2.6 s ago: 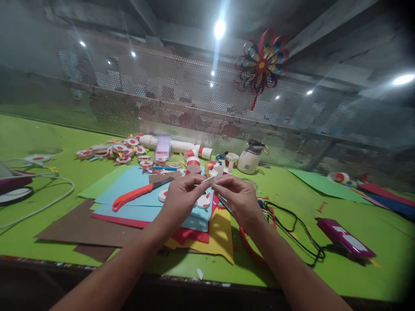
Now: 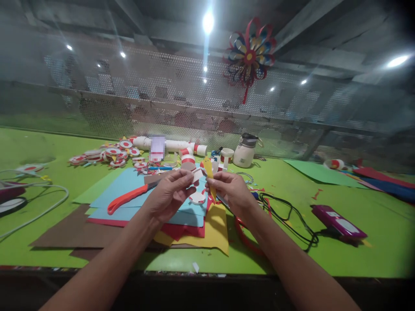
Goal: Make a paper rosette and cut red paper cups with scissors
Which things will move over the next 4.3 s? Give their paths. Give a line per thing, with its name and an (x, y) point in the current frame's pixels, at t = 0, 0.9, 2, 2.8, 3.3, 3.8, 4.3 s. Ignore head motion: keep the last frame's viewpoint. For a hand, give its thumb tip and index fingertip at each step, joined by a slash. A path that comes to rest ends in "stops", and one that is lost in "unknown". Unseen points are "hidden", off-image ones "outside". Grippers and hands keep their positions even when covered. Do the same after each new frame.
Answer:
yellow paper petal strip with white band: (209, 176) (188, 178) (198, 192) (185, 181) (179, 179) (181, 180) (198, 181)
left hand: (193, 176)/(191, 176) (188, 173)/(187, 172) (204, 186)/(205, 193) (187, 174)/(189, 177) (183, 170)/(182, 173) (183, 169)/(185, 173) (201, 187)/(206, 192)
right hand: (208, 181)/(209, 181) (219, 171)/(216, 176) (208, 188)/(210, 198) (238, 185)/(237, 188) (197, 196)/(199, 194) (198, 192)/(198, 196) (209, 196)/(216, 200)

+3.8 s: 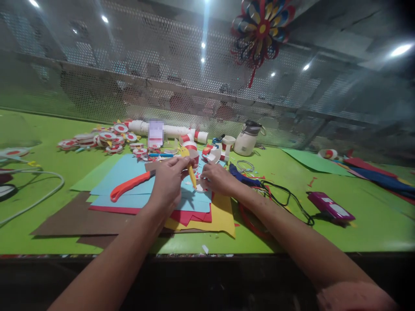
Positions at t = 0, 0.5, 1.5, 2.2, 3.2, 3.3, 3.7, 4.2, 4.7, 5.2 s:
yellow paper petal strip with white band: (191, 168) (207, 170) (199, 180) (206, 175) (194, 169) (193, 169) (192, 166) (195, 166) stops
blue hot glue gun: (241, 177) (242, 177) (242, 178) (237, 175) (256, 140) (252, 145) (240, 163) stops
left hand: (193, 157)/(194, 161) (211, 175)/(215, 180) (207, 173)/(206, 178) (215, 166)/(215, 173) (202, 162)/(201, 169) (201, 161)/(200, 169) (198, 163)/(199, 169) (200, 165)/(201, 172) stops
right hand: (204, 179)/(203, 183) (218, 184)/(226, 188) (247, 174)/(248, 176) (238, 177)/(238, 173) (253, 150)/(246, 156) (252, 155)/(243, 162) (243, 174)/(237, 184) stops

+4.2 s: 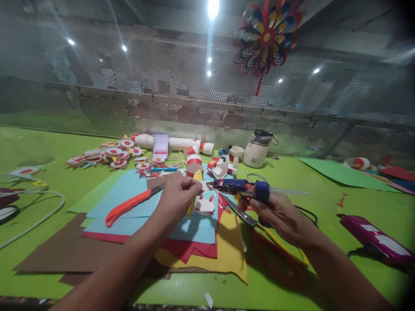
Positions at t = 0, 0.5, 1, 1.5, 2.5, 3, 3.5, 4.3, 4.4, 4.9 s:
yellow paper petal strip with white band: (196, 187) (196, 189) (196, 189) (197, 188) (196, 189) (194, 188) (194, 187) (210, 195) (216, 199) (227, 214)
blue hot glue gun: (244, 189) (245, 192) (247, 189) (249, 188) (247, 193) (261, 181) (255, 194) (264, 218) stops
left hand: (202, 186)/(203, 194) (202, 186)/(203, 194) (203, 186)/(204, 194) (204, 187)/(204, 195) (202, 185)/(203, 194) (202, 183)/(202, 192) (204, 180)/(202, 185) (213, 193)/(216, 200) (216, 198)/(218, 206) (225, 210)/(229, 220)
right hand: (249, 202)/(248, 214) (250, 206)/(248, 217) (251, 201)/(250, 214) (252, 201)/(252, 215) (250, 205)/(251, 218) (258, 190)/(255, 196) (262, 201)/(257, 192) (239, 181)/(234, 181) (230, 186)/(221, 182) (234, 208)/(230, 201)

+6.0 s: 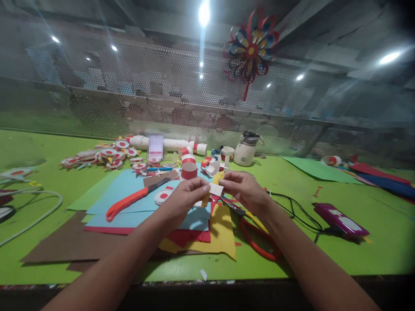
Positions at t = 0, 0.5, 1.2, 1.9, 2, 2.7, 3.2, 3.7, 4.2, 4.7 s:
yellow paper petal strip with white band: (215, 188) (214, 181) (216, 185) (218, 193) (219, 196) (223, 190) (215, 194) (216, 196) (217, 196) (210, 187)
left hand: (213, 187)/(213, 194) (206, 182)/(206, 187) (211, 189)/(209, 196) (213, 196)/(214, 203) (214, 198)/(215, 204) (207, 182)/(207, 188) (212, 190)/(209, 198) (212, 193)/(211, 199) (212, 194)/(212, 200) (211, 183)/(211, 190)
right hand: (220, 183)/(221, 184) (218, 178)/(218, 183) (223, 177)/(226, 181) (226, 187)/(224, 185) (226, 185)/(225, 186) (232, 178)/(231, 180) (220, 186)/(220, 188) (219, 186)/(222, 191) (219, 186)/(223, 190) (227, 174)/(221, 184)

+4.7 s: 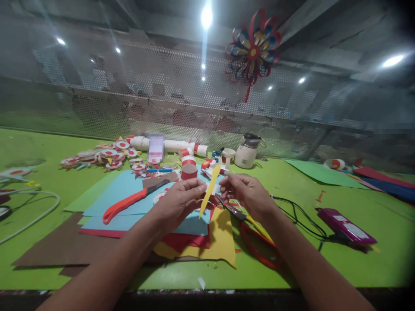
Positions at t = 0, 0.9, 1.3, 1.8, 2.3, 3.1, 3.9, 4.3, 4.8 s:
yellow paper petal strip with white band: (209, 190) (214, 197) (216, 199) stops
left hand: (211, 187)/(211, 193) (218, 200)/(222, 210) (209, 190)/(210, 196) (213, 196)/(209, 201) (214, 197)/(209, 202) stops
right hand: (228, 176)/(221, 187) (220, 201)/(216, 199) (219, 202)/(218, 201) (218, 196)/(218, 199) (219, 189)/(223, 197) (220, 189)/(223, 195) (220, 186)/(220, 196) stops

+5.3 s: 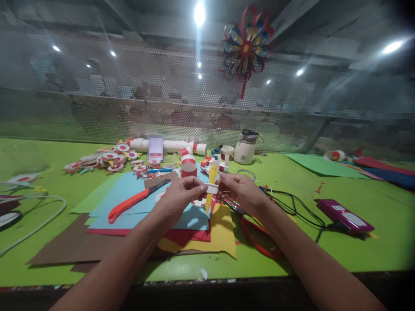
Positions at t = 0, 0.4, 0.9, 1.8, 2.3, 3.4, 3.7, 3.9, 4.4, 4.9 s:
yellow paper petal strip with white band: (211, 188) (209, 186) (209, 190) (196, 201) (198, 200) (200, 191) (196, 181) (198, 180) stops
white and red paper cup disc: (200, 202) (200, 202) (200, 202) (197, 204) (199, 203) (201, 193) (197, 182) stops
right hand: (219, 176)/(217, 190) (213, 185)/(213, 192) (210, 188)/(215, 194) (197, 197)/(203, 203) (206, 190)/(210, 194) (205, 182)/(210, 190) (202, 186)/(203, 202) (197, 195)/(199, 206) stops

